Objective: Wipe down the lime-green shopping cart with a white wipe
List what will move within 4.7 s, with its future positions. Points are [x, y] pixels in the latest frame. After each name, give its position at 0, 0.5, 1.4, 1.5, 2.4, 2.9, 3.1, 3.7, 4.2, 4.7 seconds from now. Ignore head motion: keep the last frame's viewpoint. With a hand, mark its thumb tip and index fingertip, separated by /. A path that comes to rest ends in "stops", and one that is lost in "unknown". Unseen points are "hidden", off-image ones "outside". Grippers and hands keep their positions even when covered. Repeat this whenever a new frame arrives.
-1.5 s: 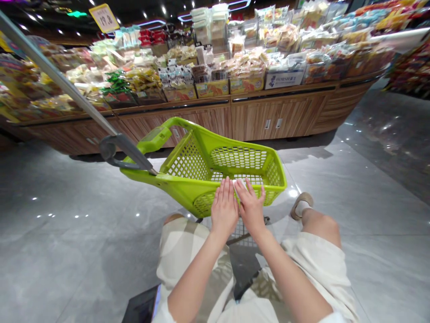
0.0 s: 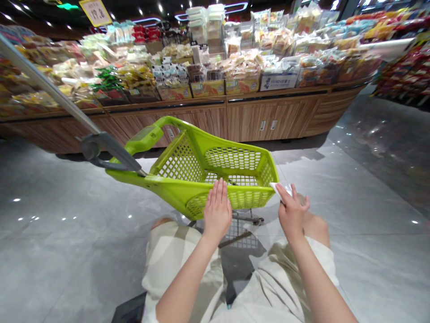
lime-green shopping cart: [203, 169] [203, 168] [202, 169] [203, 169] [201, 168] [203, 170] [205, 168] [200, 160] [198, 159] [196, 160]
white wipe: [276, 187] [247, 187] [269, 187] [241, 185] [257, 188] [262, 203] [237, 210] [234, 183] [242, 177] [244, 176]
left hand: [227, 201]/[226, 181] [225, 200]/[225, 181] [227, 201]/[226, 181] [227, 201]/[226, 182] [220, 202]/[220, 183] [212, 198]/[208, 180] [199, 189]/[192, 175] [211, 210]/[208, 194] [213, 214]/[211, 196] [215, 218]/[212, 199]
right hand: [283, 202]/[274, 185] [261, 202]/[249, 184] [271, 201]/[265, 183] [246, 200]/[238, 182] [269, 203]/[256, 186] [273, 214]/[262, 196] [250, 225]/[237, 208] [243, 197]/[231, 182] [249, 193]/[240, 176] [253, 189]/[243, 175]

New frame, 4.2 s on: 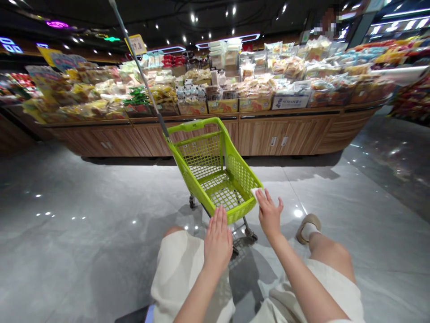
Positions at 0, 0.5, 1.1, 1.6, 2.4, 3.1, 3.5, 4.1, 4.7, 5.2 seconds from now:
white wipe: [256, 192] [258, 192] [255, 194] [259, 193] [232, 213] [259, 192] [242, 204] [254, 197] [260, 191] [260, 191]
left hand: [227, 228]/[226, 209] [228, 232]/[227, 212] [229, 234]/[227, 214] [231, 235]/[229, 214] [231, 236]/[231, 215] stops
right hand: [262, 209]/[254, 191] [266, 205]/[257, 190] [262, 210]/[253, 194] [268, 207]/[258, 192] [245, 228]/[231, 215] [269, 204]/[258, 191] [256, 214]/[242, 205] [266, 209]/[253, 198] [269, 204]/[259, 190] [269, 202]/[259, 190]

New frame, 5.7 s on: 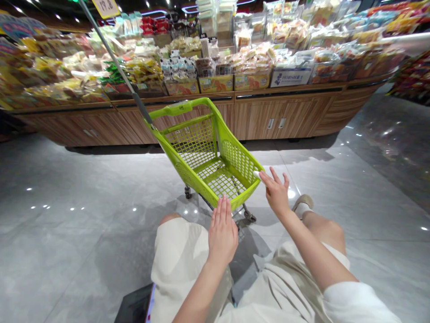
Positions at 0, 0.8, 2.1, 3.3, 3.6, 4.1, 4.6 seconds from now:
white wipe: [257, 174] [239, 192] [261, 174] [244, 190] [253, 181] [259, 172] [242, 191]
right hand: [268, 187]/[257, 174] [254, 201]/[239, 194] [275, 184]/[260, 173] [263, 200]/[245, 189] [265, 200]/[252, 180] [273, 186]/[260, 170] [260, 199]/[243, 190]

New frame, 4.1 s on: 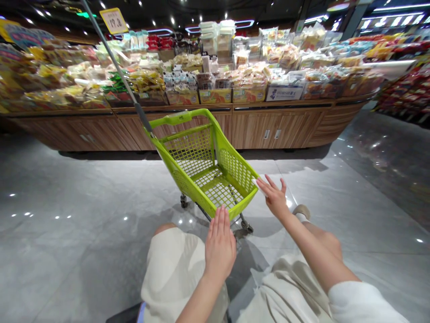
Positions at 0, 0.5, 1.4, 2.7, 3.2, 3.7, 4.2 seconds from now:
white wipe: [256, 182] [240, 201] [256, 185] [230, 206] [230, 207] [228, 208] [257, 185]
right hand: [270, 196]/[256, 180] [257, 210]/[240, 200] [265, 200]/[254, 184] [242, 222]/[229, 204] [245, 221]/[230, 204] [242, 222]/[229, 204] [271, 189]/[256, 186]

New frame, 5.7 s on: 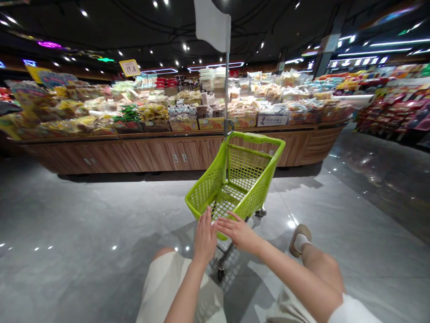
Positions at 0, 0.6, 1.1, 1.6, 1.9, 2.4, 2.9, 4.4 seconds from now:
lime-green shopping cart: [235, 184] [245, 190] [250, 191] [253, 193] stops
white wipe: [215, 223] [242, 210] [241, 214] [243, 216] [267, 201] [269, 202] [270, 204] [239, 225]
left hand: [215, 223]/[209, 207] [235, 248]/[229, 226] [229, 255]/[227, 234] [234, 257]/[230, 234] [234, 257]/[230, 235] [236, 258]/[231, 235] stops
right hand: [227, 237]/[212, 228] [252, 225]/[237, 212] [253, 230]/[239, 215] [254, 233]/[241, 216] [279, 218]/[264, 201] [278, 216]/[263, 204] [275, 219]/[263, 204] [254, 238]/[240, 224]

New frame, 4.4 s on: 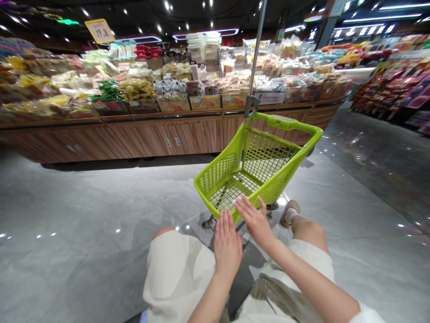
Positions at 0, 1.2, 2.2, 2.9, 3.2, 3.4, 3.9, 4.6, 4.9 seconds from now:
white wipe: [236, 201] [268, 178] [236, 201] [270, 178] [238, 199] [260, 182] [242, 194] [230, 206] [266, 178]
right hand: [251, 211]/[237, 200] [274, 193]/[261, 179] [252, 210]/[238, 199] [275, 192]/[261, 179] [256, 207]/[240, 200] [268, 196]/[256, 182] [256, 206]/[243, 194] [239, 221]/[227, 211] [279, 191]/[264, 179]

